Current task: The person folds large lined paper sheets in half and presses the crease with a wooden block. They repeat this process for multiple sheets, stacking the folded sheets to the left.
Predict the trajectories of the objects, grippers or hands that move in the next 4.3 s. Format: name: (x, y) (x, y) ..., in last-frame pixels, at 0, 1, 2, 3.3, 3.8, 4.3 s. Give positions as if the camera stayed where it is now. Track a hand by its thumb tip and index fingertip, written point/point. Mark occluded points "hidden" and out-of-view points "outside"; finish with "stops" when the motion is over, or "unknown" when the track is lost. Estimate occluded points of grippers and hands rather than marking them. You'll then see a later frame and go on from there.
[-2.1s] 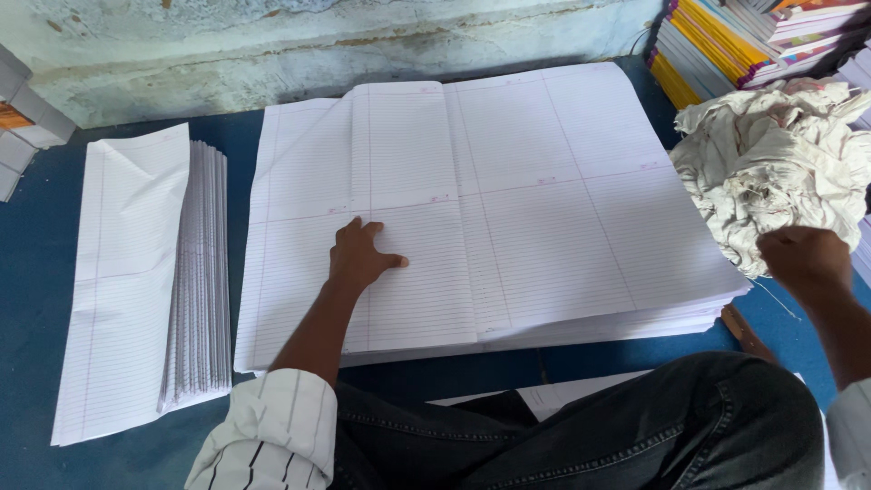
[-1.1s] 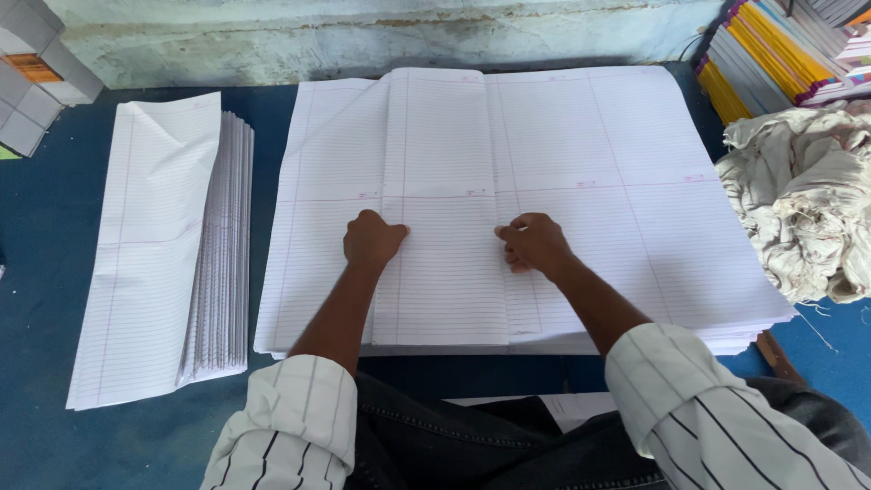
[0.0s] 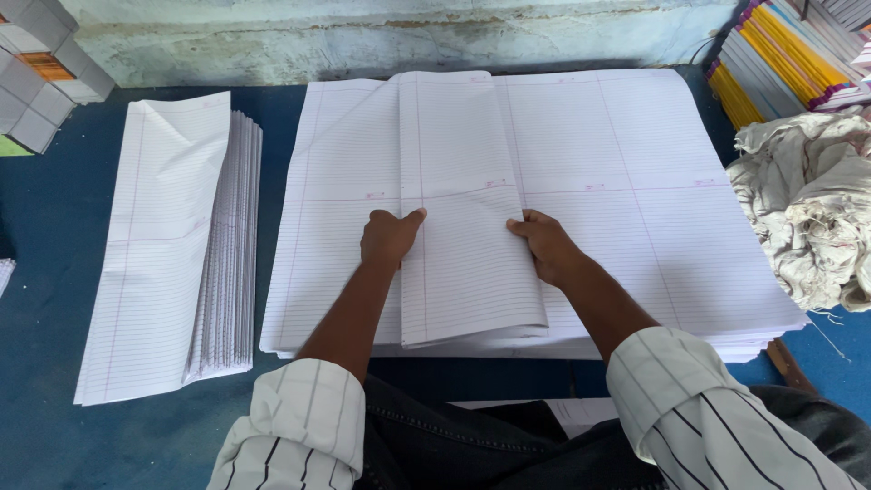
narrow folded bundle of lined paper: (463, 207) (453, 203) (272, 175) (167, 239) (170, 242) (163, 245)
left hand: (424, 213)/(394, 230) (413, 224)/(409, 211) (216, 195)/(198, 163) (113, 269)/(95, 251) (116, 269)/(97, 256) (103, 262)/(79, 244)
right hand: (509, 219)/(504, 222) (477, 231)/(493, 217) (283, 206)/(305, 184) (161, 273)/(187, 227) (167, 277)/(200, 224) (160, 280)/(202, 223)

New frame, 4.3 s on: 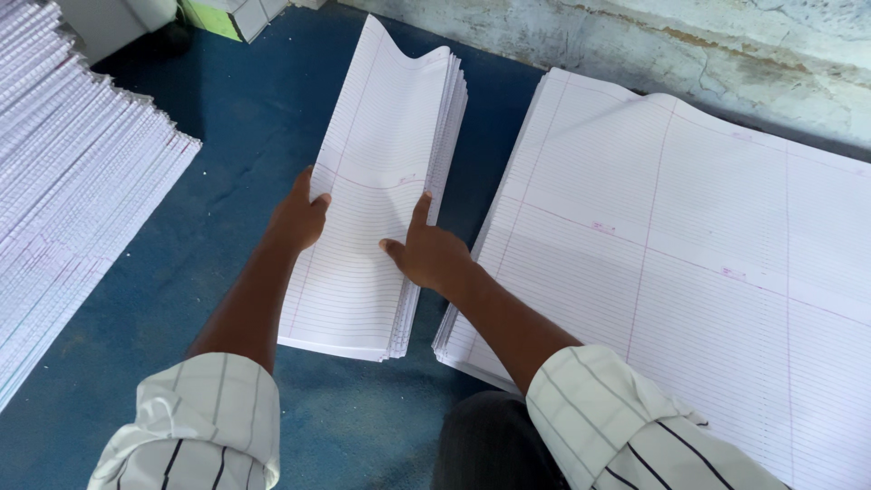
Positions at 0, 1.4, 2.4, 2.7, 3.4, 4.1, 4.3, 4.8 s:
left hand: (326, 195)/(306, 166) (483, 201)/(482, 179) (667, 352)/(657, 311) (706, 372)/(695, 335) (807, 428)/(804, 395) (841, 446)/(844, 417) stops
right hand: (383, 241)/(433, 194) (517, 226)/(527, 215) (728, 362)/(719, 323) (786, 398)/(771, 351) outside outside outside outside

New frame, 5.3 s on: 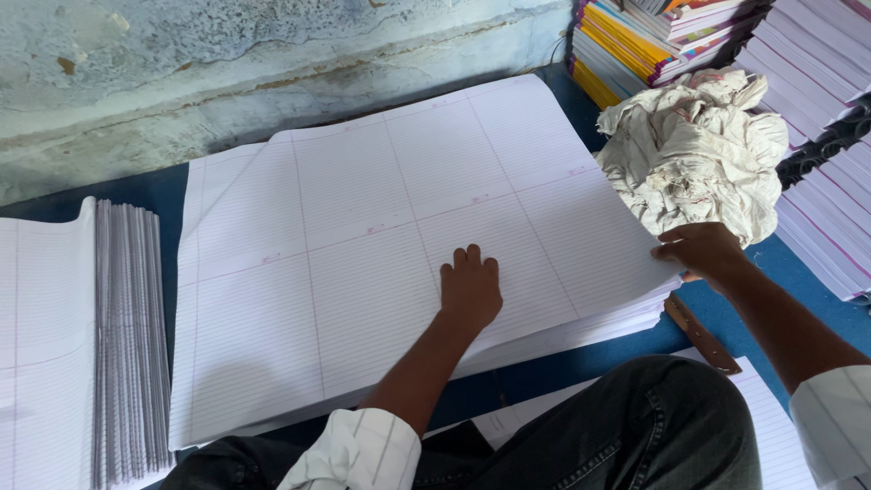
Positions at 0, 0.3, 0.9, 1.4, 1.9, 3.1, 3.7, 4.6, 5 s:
left hand: (484, 287)/(482, 278) (519, 287)/(508, 263) (550, 290)/(531, 260) (547, 291)/(529, 259) (593, 253)/(559, 237) (546, 190)/(544, 196) (578, 173)/(541, 181) (578, 184)/(552, 180) (580, 192)/(536, 171)
right hand: (655, 253)/(660, 242) (657, 249)/(657, 261) (658, 274)/(660, 262) (660, 265)/(662, 262) (659, 261)/(674, 289) (636, 294)/(635, 291) (636, 301)/(634, 298) stops

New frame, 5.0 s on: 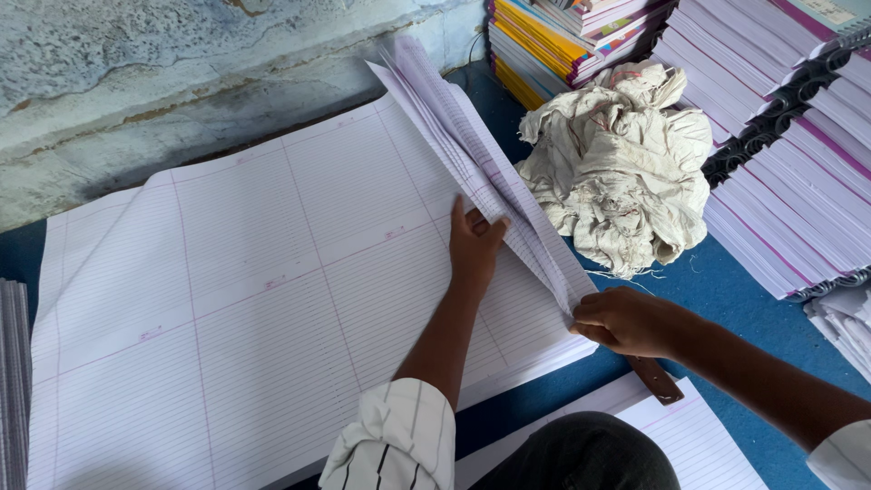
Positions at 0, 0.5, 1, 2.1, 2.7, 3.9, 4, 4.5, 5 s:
left hand: (505, 220)/(459, 197) (499, 208)/(501, 206) (509, 212)/(495, 207) (513, 232)/(489, 198) (513, 211)/(496, 205) (508, 214)/(506, 232) (506, 216)/(504, 235) (495, 208)/(456, 191) (564, 259)/(543, 221)
right hand: (577, 336)/(575, 332) (576, 337)/(572, 331) (576, 337)/(572, 331) (576, 337)/(573, 330) (577, 336)/(571, 329) (589, 303)/(597, 311) (592, 282)/(596, 293) (575, 257)/(572, 251) (589, 250)/(574, 258)

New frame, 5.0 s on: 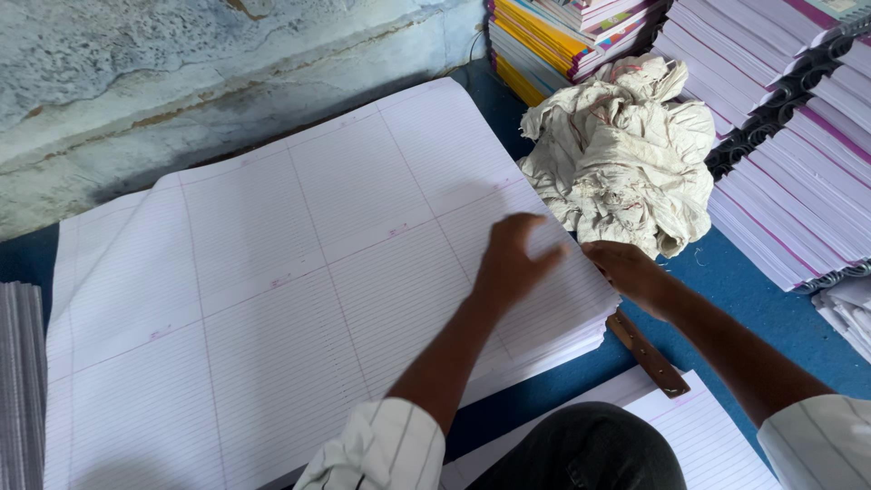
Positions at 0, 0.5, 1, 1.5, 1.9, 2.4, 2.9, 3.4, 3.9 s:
bunch of large lined paper sheets: (323, 265) (323, 270) (323, 271) (323, 269) (320, 274) (314, 276) (303, 279) (291, 287) (276, 297)
left hand: (565, 254)/(543, 218) (569, 351)/(555, 256) (569, 345)/(549, 260) (567, 276)/(543, 265) (531, 214)/(513, 234) (455, 202)/(449, 210) (377, 213)/(374, 222) (311, 258)/(310, 267) (255, 302)/(253, 310)
right hand: (590, 246)/(575, 254) (589, 244)/(579, 255) (587, 251)/(580, 263) (575, 252)/(583, 259) (532, 254)/(541, 251) (465, 277)/(478, 279) (383, 322)/(408, 308) (368, 290)/(391, 259) (358, 293)/(387, 242)

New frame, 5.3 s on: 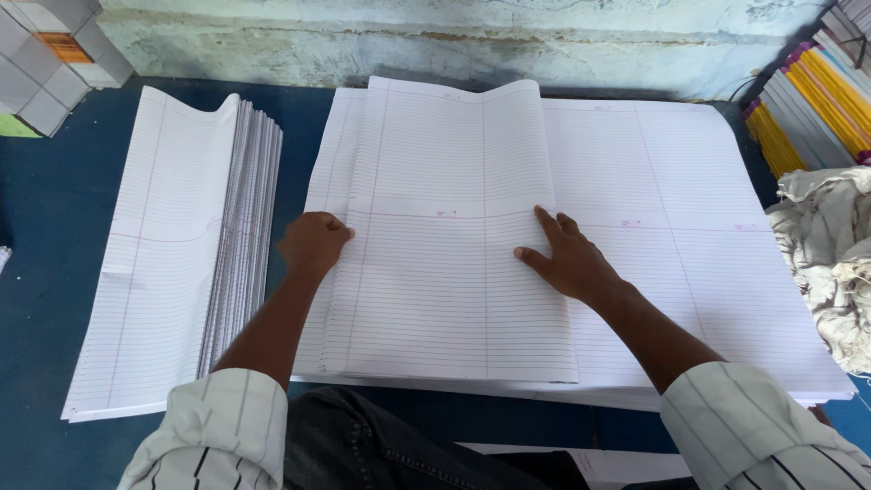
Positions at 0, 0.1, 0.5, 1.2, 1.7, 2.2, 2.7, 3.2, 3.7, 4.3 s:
bunch of large lined paper sheets: (446, 223) (443, 223) (430, 223) stops
left hand: (352, 233)/(343, 241) (345, 233)/(335, 236) (328, 231)/(319, 240) (314, 231)/(306, 240) (313, 232)/(302, 235) (312, 232)/(305, 234) (308, 233)/(304, 234) (310, 231)/(305, 234) (308, 231)/(303, 234) (336, 222)/(336, 206)
right hand: (518, 250)/(544, 211) (516, 249)/(541, 209) (506, 247)/(531, 207) (497, 247)/(519, 206) (519, 212)/(534, 195) (516, 214)/(534, 190) (513, 218)/(532, 189) (511, 221)/(530, 190) (506, 226)/(524, 192) (506, 232)/(513, 203)

